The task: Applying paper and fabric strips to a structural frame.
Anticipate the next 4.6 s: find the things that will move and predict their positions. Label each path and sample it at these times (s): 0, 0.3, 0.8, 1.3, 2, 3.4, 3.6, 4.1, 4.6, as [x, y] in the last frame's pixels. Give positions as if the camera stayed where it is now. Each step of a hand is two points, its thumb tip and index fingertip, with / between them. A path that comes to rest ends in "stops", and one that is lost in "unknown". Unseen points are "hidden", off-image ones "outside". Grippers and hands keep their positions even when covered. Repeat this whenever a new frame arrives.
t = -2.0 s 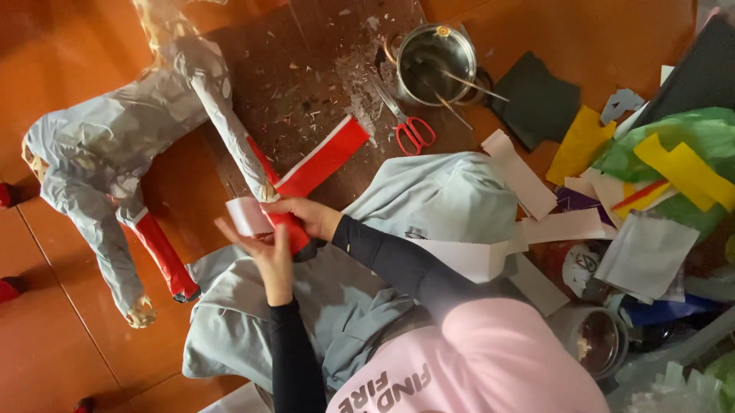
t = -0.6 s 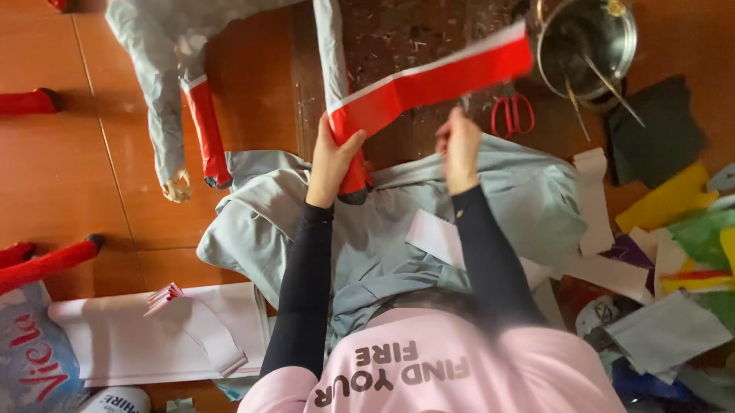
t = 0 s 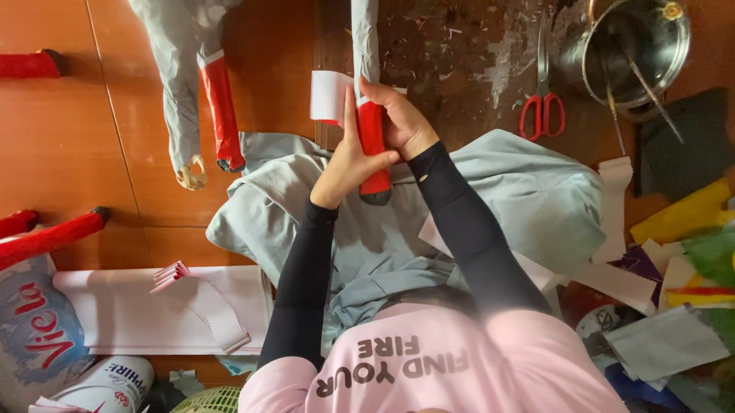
paper-covered bamboo horse frame: [212, 17] [208, 11] outside outside outside outside outside outside outside
red paper strip with white edge: [350, 106] [325, 69] [416, 54] [388, 69] outside [356, 45] [357, 38] [355, 47] [355, 56]
glue brush: [612, 109] [612, 109] [612, 109] [612, 109] [612, 109] hidden [615, 81] [553, 70] [525, 58]
left hand: [394, 154]/[347, 90] [311, 59]/[249, 35] [359, 76]/[312, 36] [364, 95]/[343, 67] [363, 9]/outside [334, 19]/outside [341, 20]/outside [344, 18]/[342, 2] [325, 19]/outside
right hand: [363, 81]/[351, 92] [367, 84]/[348, 85] [393, 80]/[387, 80] [357, 70]/[360, 57] [360, 58]/[373, 35] [442, 58]/[456, 26] [614, 92]/[615, 82] [533, 131]/[546, 113] [515, 114]/[499, 110]

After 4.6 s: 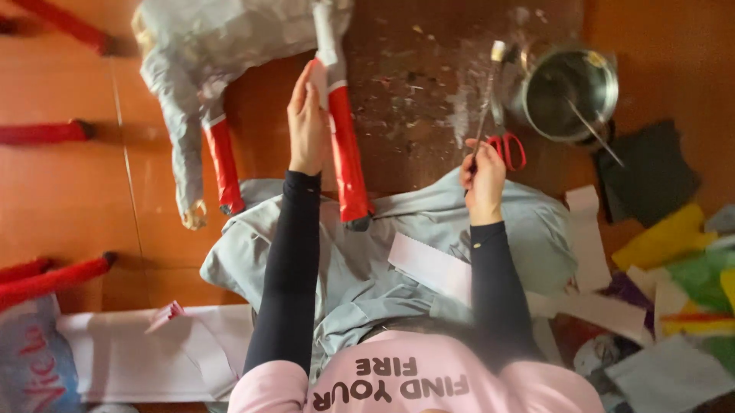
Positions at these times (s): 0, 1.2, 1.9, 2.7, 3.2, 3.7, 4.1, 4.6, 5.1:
paper-covered bamboo horse frame: [247, 34] [223, 39] [237, 17] [245, 17] [210, 42] [253, 91] [287, 173] [421, 96] [421, 96]
red paper strip with white edge: [338, 109] [335, 99] [342, 93] [341, 98] [333, 101] [373, 72] [397, 76] [435, 81] [485, 89]
glue brush: [487, 101] [572, 86] [580, 158] stops
black paper sheet: [647, 172] [647, 172] [647, 172] [647, 172] [647, 172] [647, 172] [647, 172] [647, 172] [612, 224]
left hand: [310, 82]/[312, 62] [287, 84]/[315, 64] [340, 82]/[346, 69] [228, 113]/[210, 86] [165, 202]/[194, 187] [237, 183]/[256, 180] [287, 187]/[303, 190] [381, 312]/[375, 320] [358, 288]/[367, 295]
right hand: [482, 145]/[468, 143] [590, 139]/[593, 131] [352, 86]/[352, 95] [351, 80]/[348, 62] [343, 154]/[365, 134] [414, 157]/[424, 130] [580, 204]/[584, 204] [602, 227]/[600, 224] [574, 194]/[591, 194]

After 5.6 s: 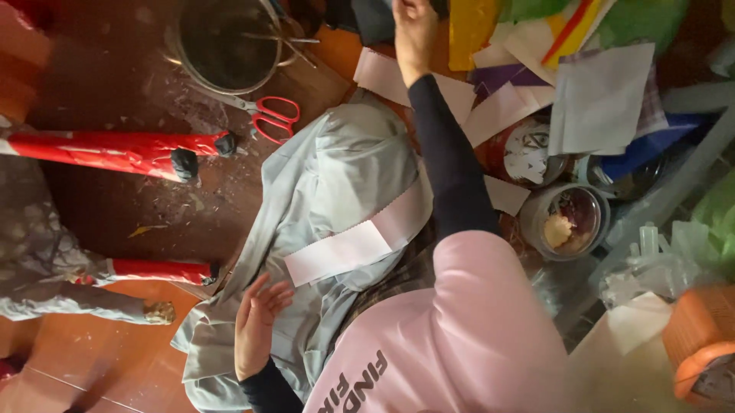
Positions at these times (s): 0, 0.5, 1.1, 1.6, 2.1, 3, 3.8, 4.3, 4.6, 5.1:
black paper sheet: [377, 17] [348, 144] [305, 218] [351, 100] [349, 183] [194, 220] [238, 164] stops
stack of white-backed purple plaid papers: [603, 100] [603, 100] [603, 100] [603, 100] [603, 100] [603, 100] [378, 106] [311, 267] [293, 288] [210, 324]
left hand: [253, 295]/[268, 276] [285, 252]/[295, 222] [298, 233]/[306, 226] [253, 247]/[258, 229] [319, 209]/[285, 162] [217, 245]/[225, 239] [265, 272]/[278, 240] [321, 275]/[334, 265] [304, 290]/[327, 270] [290, 294]/[260, 270]
right hand: outside [325, 200]/[332, 202] [337, 210]/[330, 160] [408, 88]/[415, 73] [403, 162]/[402, 153] [474, 60]/[495, 30] [375, 187]/[377, 183] [364, 407]/[328, 399] outside [237, 337]/[243, 326]

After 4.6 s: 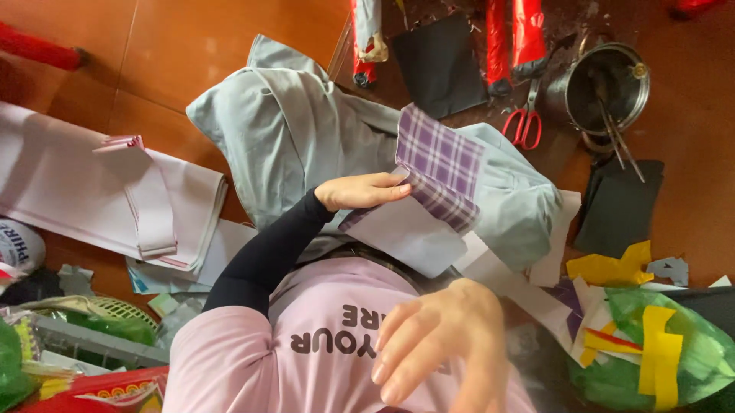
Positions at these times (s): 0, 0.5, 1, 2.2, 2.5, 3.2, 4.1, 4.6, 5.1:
stack of white-backed purple plaid papers: [427, 184] [413, 124] [381, 170] [407, 149] [409, 152] [404, 137] [396, 134] [402, 130] [600, 201]
left hand: [407, 189]/[413, 199] [394, 175]/[410, 136] [394, 169]/[397, 135] [383, 161]/[387, 160] [382, 164]/[383, 166] [379, 146]/[378, 147] [374, 137]/[373, 133] [380, 149]/[374, 150] [355, 113]/[365, 100]
right hand: outside [388, 150]/[403, 153] [396, 148]/[401, 144] [384, 168]/[388, 148] [385, 166]/[390, 149] [388, 147]/[390, 136] [395, 152]/[388, 149] [404, 144]/[398, 139] [635, 252]/[630, 239]

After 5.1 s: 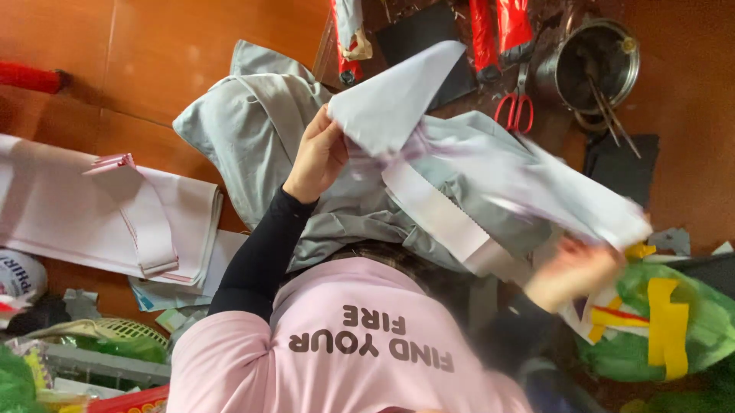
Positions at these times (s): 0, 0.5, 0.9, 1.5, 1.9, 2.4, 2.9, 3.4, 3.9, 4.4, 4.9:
paper-covered bamboo horse frame: [350, 21] [350, 21] [350, 21] [350, 21] [350, 21] [350, 21] [350, 21] [350, 21] [350, 21] [350, 21] outside
stack of white-backed purple plaid papers: [574, 201] [653, 297] [682, 311] [627, 266] stops
purple plaid paper sheet: [390, 109] [410, 162] [454, 190] [488, 204] [475, 221] [479, 209] [483, 198] [448, 169] [383, 16] [379, 13] [371, 28]
purple plaid paper sheet: hidden [635, 190] [644, 164] [644, 164] [655, 134] [712, 199] [512, 193] [459, 159] [377, 0] outside [366, 7]
left hand: [343, 119]/[352, 106] [383, 131]/[395, 120] [445, 148]/[458, 142] [468, 165]/[471, 162] [448, 183]/[459, 174] [473, 169]/[469, 176] [450, 152]/[466, 146] [447, 142]/[462, 128] outside outside outside
right hand: [610, 247]/[604, 236] [651, 316]/[668, 321] [700, 362]/[722, 365] [593, 189]/[604, 178] [601, 154]/[611, 139] [654, 227]/[679, 209] [536, 206]/[561, 185] [494, 104]/[510, 70] outside outside outside

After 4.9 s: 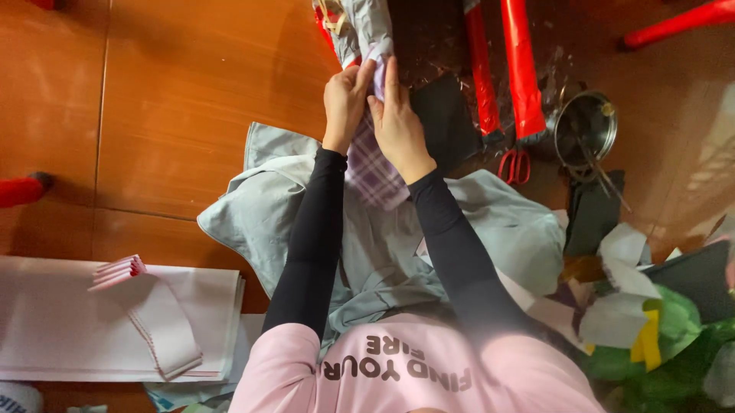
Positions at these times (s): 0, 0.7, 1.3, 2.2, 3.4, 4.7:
paper-covered bamboo horse frame: [367, 23] [362, 43] [382, 70] [379, 70] [377, 84] [368, 72]
purple plaid paper sheet: [374, 143] [368, 144] [391, 148] [397, 158] [384, 156] [378, 113]
purple plaid paper sheet: [374, 141] [374, 146] [402, 154] [411, 167] [397, 164] [388, 121]
left hand: [372, 63]/[366, 87] [372, 129]/[358, 104] [403, 147]/[403, 126] [395, 144]/[394, 124] [388, 139]/[390, 125] [355, 130]/[389, 126]
right hand: [371, 99]/[392, 63] [365, 104]/[376, 96] [441, 108]/[432, 93] [420, 182]/[408, 176] [401, 186]/[402, 165] [372, 131]/[394, 90]

